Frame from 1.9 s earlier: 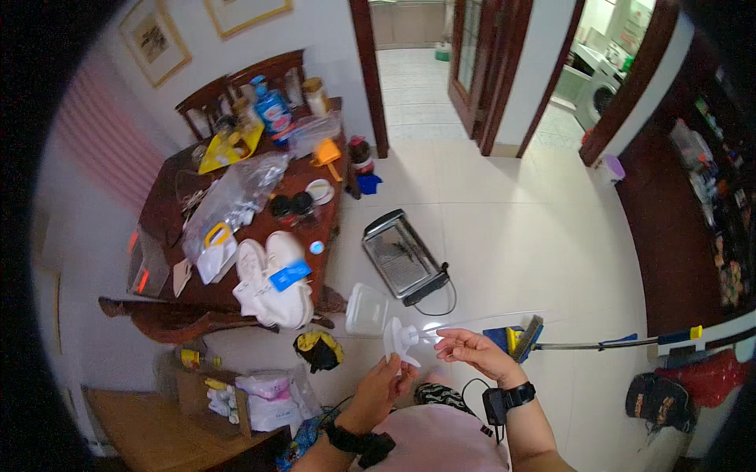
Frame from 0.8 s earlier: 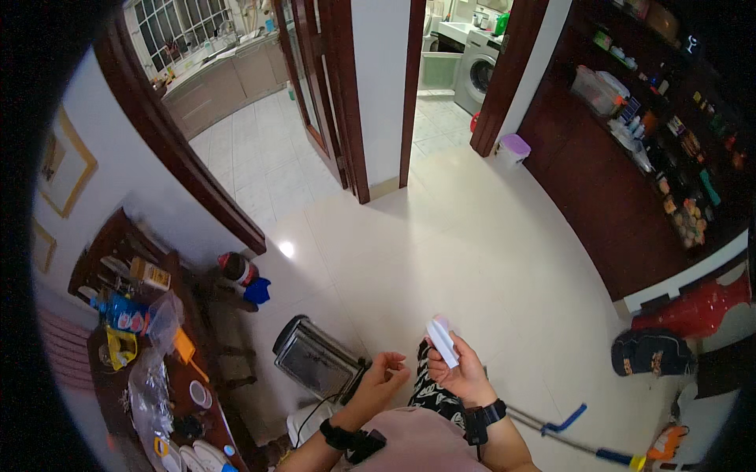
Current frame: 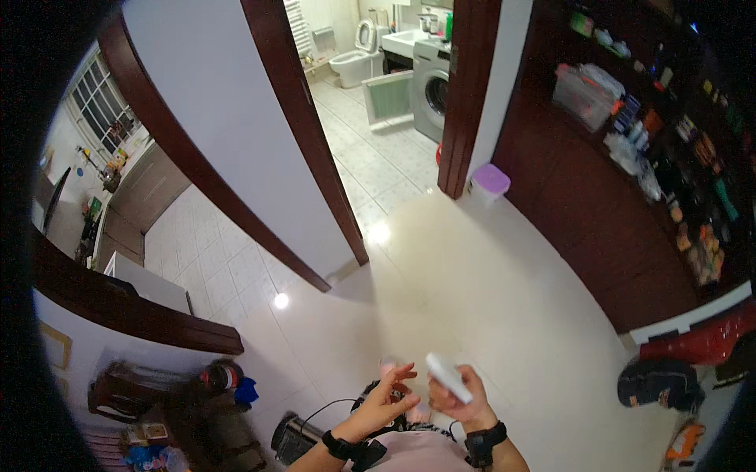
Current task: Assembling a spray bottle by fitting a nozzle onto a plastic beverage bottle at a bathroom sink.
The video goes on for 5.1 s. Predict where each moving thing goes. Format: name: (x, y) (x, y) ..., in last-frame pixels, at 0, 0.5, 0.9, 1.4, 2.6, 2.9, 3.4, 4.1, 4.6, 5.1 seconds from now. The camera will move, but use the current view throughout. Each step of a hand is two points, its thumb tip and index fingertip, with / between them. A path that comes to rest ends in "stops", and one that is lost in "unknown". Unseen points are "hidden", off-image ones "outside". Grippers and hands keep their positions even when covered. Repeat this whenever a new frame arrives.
white trigger spray nozzle with tube: (449, 378) (405, 183) (430, 108) (402, 67) (342, 47) (336, 49) (334, 47) (326, 74) (334, 77) (337, 56)
white plastic bottle: hidden hidden hidden (301, 120) (301, 120) (301, 120) (301, 120) (301, 120) (302, 118) (319, 88)
small blue bottle cap: hidden hidden hidden (298, 111) (298, 111) (298, 111) (298, 111) (298, 111) (301, 111) (315, 79)
left hand: (417, 394)/(415, 369) (403, 174)/(409, 171) (431, 115)/(422, 100) (401, 69)/(391, 64) (342, 47)/(337, 47) (321, 50)/(318, 49) (302, 64)/(301, 66) (303, 96)/(300, 98) (304, 103)/(301, 106) (318, 73)/(316, 75)
right hand: (457, 366)/(432, 374) (426, 187)/(409, 200) (429, 102)/(428, 111) (400, 69)/(397, 72) (340, 49)/(340, 50) (332, 50)/(334, 51) (332, 48)/(333, 49) (324, 74)/(326, 76) (333, 77)/(335, 80) (337, 55)/(337, 57)

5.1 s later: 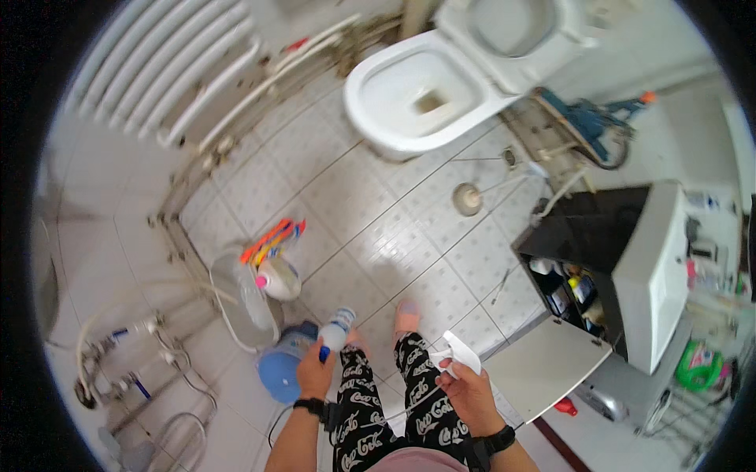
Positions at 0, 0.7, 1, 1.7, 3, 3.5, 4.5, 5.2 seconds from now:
white trigger spray nozzle with tube: (458, 355) (630, 424) (635, 446) outside (664, 461) (697, 437) stops
white plastic bottle: (337, 330) (548, 408) (609, 435) (644, 442) (690, 427) (690, 417) (683, 414) (684, 412)
small blue bottle cap: (324, 353) outside outside (665, 466) hidden (705, 428) stops
left hand: (333, 351)/(319, 336) outside outside (662, 465)/(666, 462) unknown
right hand: (458, 361)/(451, 349) (633, 427)/(632, 412) (638, 448)/(640, 436) outside (664, 461)/(665, 455) (696, 439)/(696, 435) (698, 433)/(701, 429) (698, 434)/(702, 430)

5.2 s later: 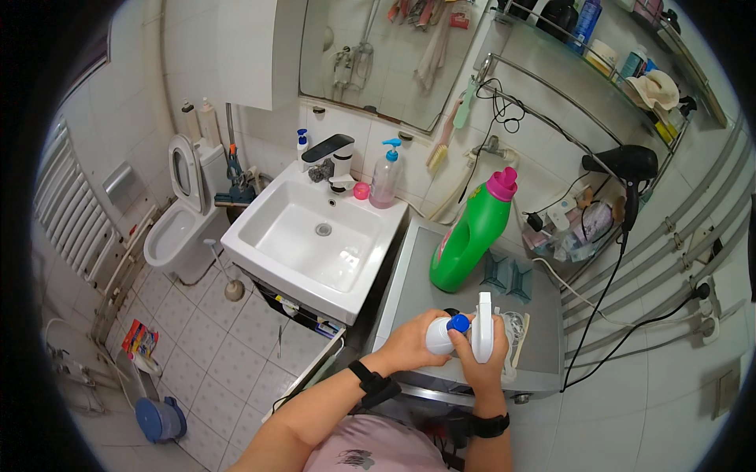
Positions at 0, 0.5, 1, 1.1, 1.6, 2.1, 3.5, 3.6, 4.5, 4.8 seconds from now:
white trigger spray nozzle with tube: (483, 328) (477, 337) (484, 339) (481, 341) (492, 338) (567, 341) (630, 276) (621, 276) (648, 288) (642, 282)
white plastic bottle: (439, 336) (439, 339) (441, 336) (439, 337) (441, 336) (449, 325) (446, 325) (448, 324) (445, 330) (445, 331)
small blue bottle cap: (459, 323) (455, 329) (456, 323) (458, 321) (470, 316) hidden (536, 359) stops
left hand: (446, 354)/(446, 315) (449, 357)/(446, 318) (449, 354)/(446, 317) (448, 354)/(446, 316) (449, 354)/(447, 315) (459, 344)/(455, 305) (454, 343)/(451, 305) (456, 343)/(454, 305) (452, 350)/(451, 310) (449, 351)/(449, 312)
right hand: (450, 330)/(474, 317) (453, 332)/(473, 323) (454, 328)/(471, 327) (458, 327)/(475, 327) (464, 328)/(479, 326) (557, 342)/(563, 338) (633, 297)/(618, 270) (624, 293)/(609, 268) (645, 308)/(635, 278) (639, 304)/(628, 272)

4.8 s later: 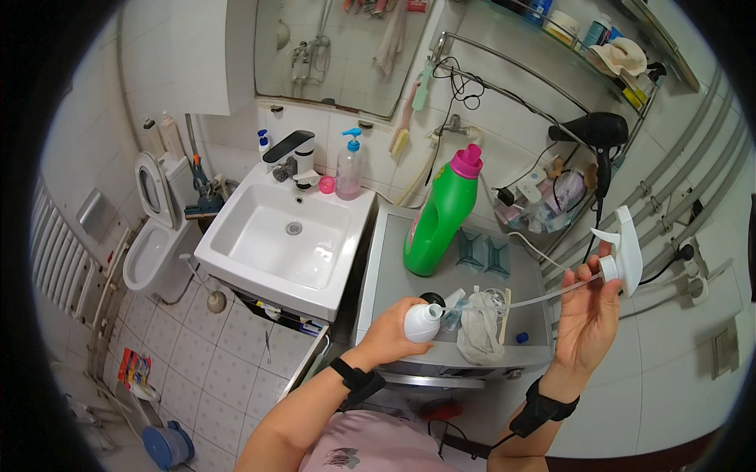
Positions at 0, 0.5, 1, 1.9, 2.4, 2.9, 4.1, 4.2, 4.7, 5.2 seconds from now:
white trigger spray nozzle with tube: (621, 255) (511, 279) (446, 302) (583, 283) (617, 280) (544, 262) (447, 308) (447, 307) (440, 303) (445, 296)
right hand: (620, 279)/(606, 246) (495, 300)/(511, 272) (438, 322)/(439, 299) (561, 306)/(566, 271) (612, 308)/(605, 267) (529, 285)/(530, 260) (417, 327)/(431, 305) (422, 326)/(432, 304) (425, 320)/(431, 309) (418, 312)/(434, 307)

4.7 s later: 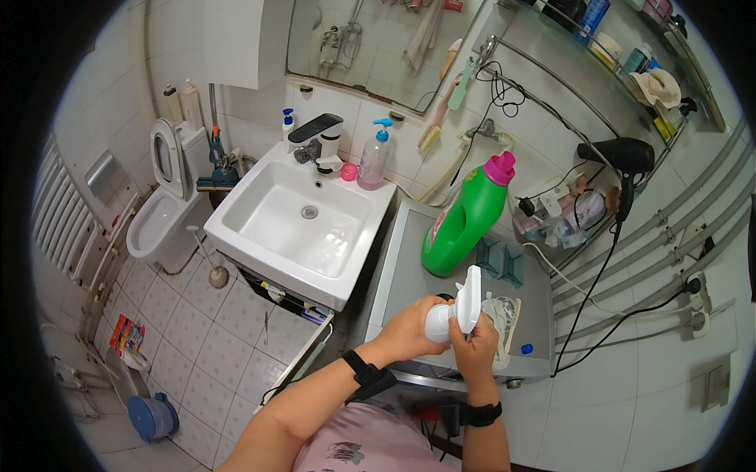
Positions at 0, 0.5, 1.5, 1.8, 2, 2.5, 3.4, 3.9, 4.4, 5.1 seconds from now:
white trigger spray nozzle with tube: (468, 301) (473, 294) (487, 273) (492, 264) (496, 223) (435, 136) (299, 114) (235, 118) (267, 170) (287, 185)
white plastic bottle: (438, 324) (439, 313) (459, 307) (461, 305) (464, 300) (462, 298) (457, 299) (447, 315) stops
left hand: (446, 344)/(444, 302) (458, 327)/(459, 288) (480, 277)/(480, 241) (483, 264)/(482, 233) (488, 227)/(482, 193) (444, 144)/(430, 105) (309, 126)/(322, 100) (241, 126)/(229, 112) (268, 180)/(244, 162) (283, 196)/(258, 174)
right hand: (450, 317)/(457, 305) (444, 308)/(461, 304) (465, 289)/(482, 275) (465, 287)/(486, 271) (461, 287)/(488, 268) (462, 288)/(489, 269) (455, 291)/(483, 272) (447, 307)/(475, 287) stops

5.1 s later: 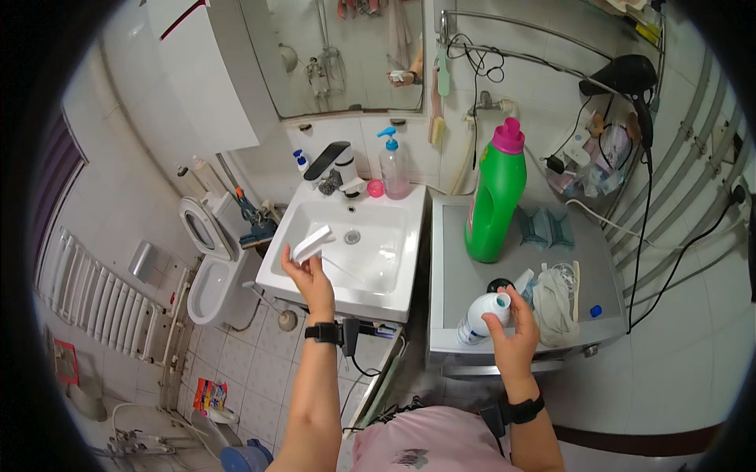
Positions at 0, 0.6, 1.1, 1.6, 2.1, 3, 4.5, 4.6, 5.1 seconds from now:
white trigger spray nozzle with tube: (312, 245) (278, 279) (278, 294) (280, 295) (280, 298) (290, 288) (313, 307) (318, 308) (399, 292)
small blue bottle cap: (595, 310) (595, 310) (595, 310) (595, 310) (595, 310) (595, 310) (575, 296) (564, 298) (496, 317)
left hand: (312, 256)/(283, 244) (287, 281)/(273, 278) (279, 298)/(282, 288) (283, 300)/(284, 292) (286, 302)/(285, 289) (295, 294)/(286, 276) (311, 317)/(318, 304) (317, 317)/(324, 305) (415, 308)/(391, 285)
right hand: (485, 314)/(506, 289) (482, 318)/(504, 291) (481, 320)/(502, 294) (479, 326)/(500, 300) (481, 328)/(502, 301) (483, 319)/(505, 291) (576, 302)/(577, 280) (569, 304)/(569, 280) (507, 323)/(493, 298)

